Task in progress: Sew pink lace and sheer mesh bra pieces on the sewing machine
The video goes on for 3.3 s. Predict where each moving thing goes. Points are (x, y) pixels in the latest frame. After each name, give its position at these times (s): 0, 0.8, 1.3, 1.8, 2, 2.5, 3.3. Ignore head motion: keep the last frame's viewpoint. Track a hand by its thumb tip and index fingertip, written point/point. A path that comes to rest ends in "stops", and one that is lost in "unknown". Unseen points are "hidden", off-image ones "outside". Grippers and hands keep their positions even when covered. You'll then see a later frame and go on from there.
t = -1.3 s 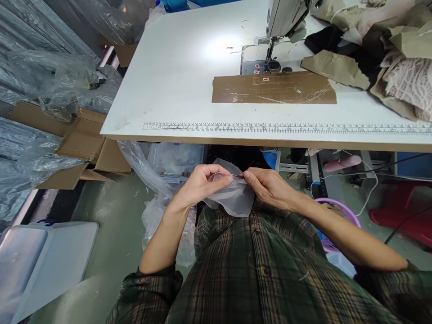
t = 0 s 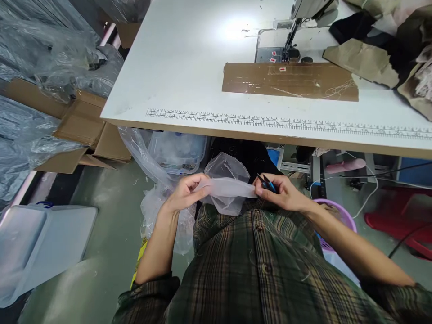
sheer pale pink mesh cup piece: (227, 184) (228, 174) (226, 178) stops
blue thread snips: (267, 184) (253, 165) (247, 167) (251, 154) (250, 154) (249, 154) hidden
left hand: (216, 191)/(212, 192) (216, 169)/(215, 158) (232, 153)/(234, 151) (235, 161)/(235, 162) (237, 162)/(235, 161) (240, 164)/(238, 163) (239, 163)/(237, 165)
right hand: (255, 188)/(256, 190) (242, 166)/(245, 160) (240, 166)/(238, 169) (242, 156)/(238, 157) (240, 156)/(238, 162) (237, 158)/(238, 163) (241, 159)/(243, 171)

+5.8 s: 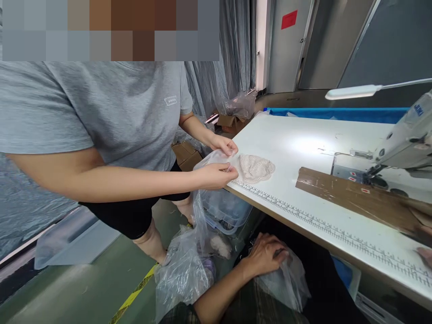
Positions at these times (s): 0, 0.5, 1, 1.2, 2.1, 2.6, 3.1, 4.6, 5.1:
pink lace cup piece: (254, 168) (254, 168) (254, 168) (254, 168) (254, 168) (254, 168) (254, 168) (254, 168) (285, 183)
sheer pale pink mesh cup piece: hidden hidden hidden hidden hidden hidden hidden (248, 168) (274, 182)
left hand: (289, 257)/(290, 256) (283, 260)/(287, 252) (283, 258)/(287, 252) (278, 247)/(283, 240) (262, 231)/(266, 222) (260, 231)/(261, 221) (239, 212)/(232, 199) (255, 193)/(256, 181) (314, 222)/(312, 201)

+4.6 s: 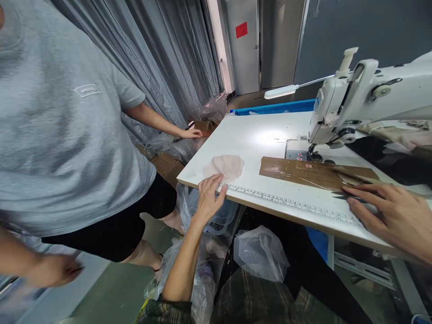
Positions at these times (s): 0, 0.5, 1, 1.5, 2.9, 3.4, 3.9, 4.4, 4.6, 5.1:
blue thread snips: (348, 196) (348, 196) (348, 196) (348, 196) (385, 196) (372, 202) (385, 197) stops
pink lace cup piece: (227, 167) (242, 173) (251, 184) (269, 186) (272, 178) (274, 178) (269, 179) (296, 183) (308, 201) (392, 153)
sheer pale pink mesh cup piece: (217, 167) (236, 175) (245, 184) (257, 184) (257, 175) (260, 176) (254, 177) (288, 185) (292, 190) (389, 146)
left hand: (226, 188)/(226, 178) (269, 200)/(268, 184) (253, 178)/(255, 173) (248, 175)/(247, 168) (247, 160)/(246, 164) (256, 167)/(249, 164) (250, 170)/(245, 160) (307, 174)/(304, 159) (310, 176)/(305, 162) (281, 199)/(272, 184)
right hand: (353, 204)/(346, 189) (353, 204)/(345, 191) (352, 203)/(344, 190) (362, 196)/(361, 191) (374, 197)/(366, 182) (352, 202)/(354, 186) (355, 200)/(350, 191) (306, 187)/(301, 154) (318, 189)/(295, 175) (394, 142)/(396, 140)

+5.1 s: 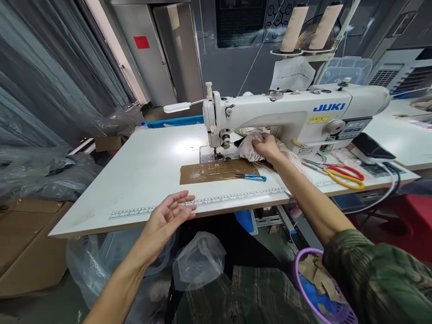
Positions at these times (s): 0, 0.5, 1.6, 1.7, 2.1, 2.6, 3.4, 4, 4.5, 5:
sheer pale pink mesh cup piece: (199, 261) (199, 261) (205, 257) (205, 258) (170, 237) (151, 183) (139, 167) stops
pink lace cup piece: (252, 148) (245, 144) (248, 150) (248, 150) (248, 150) (248, 150) (248, 150) (248, 150) (242, 150) (242, 155)
sheer pale pink mesh cup piece: (250, 144) (243, 139) (247, 141) (247, 141) (247, 141) (247, 141) (247, 141) (247, 141) (242, 148) (241, 156)
left hand: (192, 207)/(188, 193) (191, 225)/(190, 211) (194, 258)/(188, 258) (196, 258)/(190, 265) (163, 227)/(160, 225) (132, 174)/(125, 165) (135, 165)/(132, 160) (127, 162)/(124, 158) (136, 162)/(133, 159) (139, 168)/(138, 156)
right hand: (251, 141)/(252, 140) (248, 139)/(246, 132) (231, 201)/(225, 198) (229, 197)/(223, 194) (232, 189)/(227, 187) (232, 190)/(226, 189) (232, 186)/(224, 188) (232, 187)/(223, 186) (238, 154)/(235, 147) (240, 157)/(245, 167)

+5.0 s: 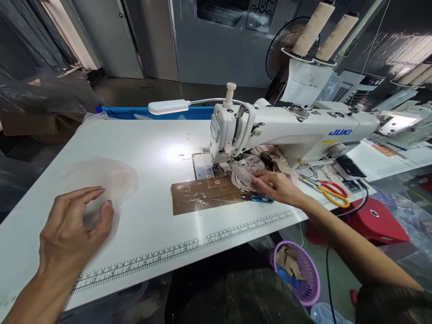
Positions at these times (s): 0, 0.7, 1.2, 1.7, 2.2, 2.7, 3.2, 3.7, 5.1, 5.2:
sheer pale pink mesh cup piece: (101, 183) (87, 191) (102, 186) (130, 188) stops
pink lace cup piece: (248, 172) (250, 190) (250, 189) (252, 187) (257, 184) (257, 184) (257, 184) (257, 184) (265, 185) (265, 185)
sheer pale pink mesh cup piece: (243, 171) (248, 184) (246, 182) (248, 183) (288, 161) (271, 167) (252, 182) (247, 183) (231, 196) (232, 196)
left hand: (108, 205)/(106, 185) (115, 202)/(103, 188) (123, 206)/(122, 198) (144, 214)/(143, 198) (140, 207)/(137, 188) (143, 204)/(148, 190) (248, 190)/(252, 185) (255, 192)/(255, 191) (245, 202)/(232, 184) (246, 204)/(233, 185)
right hand: (254, 182)/(256, 192) (265, 171)/(267, 181) (261, 180)/(257, 171) (260, 166)/(260, 175) (324, 153)/(310, 153) (295, 156)/(284, 158) (261, 170)/(252, 172) (258, 172)/(249, 175) (262, 203)/(250, 200) (267, 198)/(255, 194)

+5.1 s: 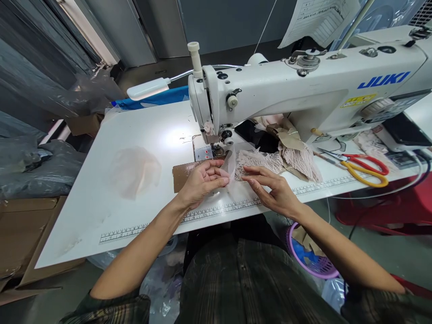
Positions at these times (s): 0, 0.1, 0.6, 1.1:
pink lace cup piece: (258, 164) (257, 165) (247, 165) (255, 156)
sheer pale pink mesh cup piece: (228, 176) (229, 176) (207, 183) (209, 181)
left hand: (232, 182)/(224, 164) (231, 184)/(225, 165) (186, 194)/(186, 181) (225, 209)/(222, 186)
right hand: (251, 184)/(240, 180) (257, 178)/(246, 174) (264, 165)/(256, 156) (269, 144)/(268, 149)

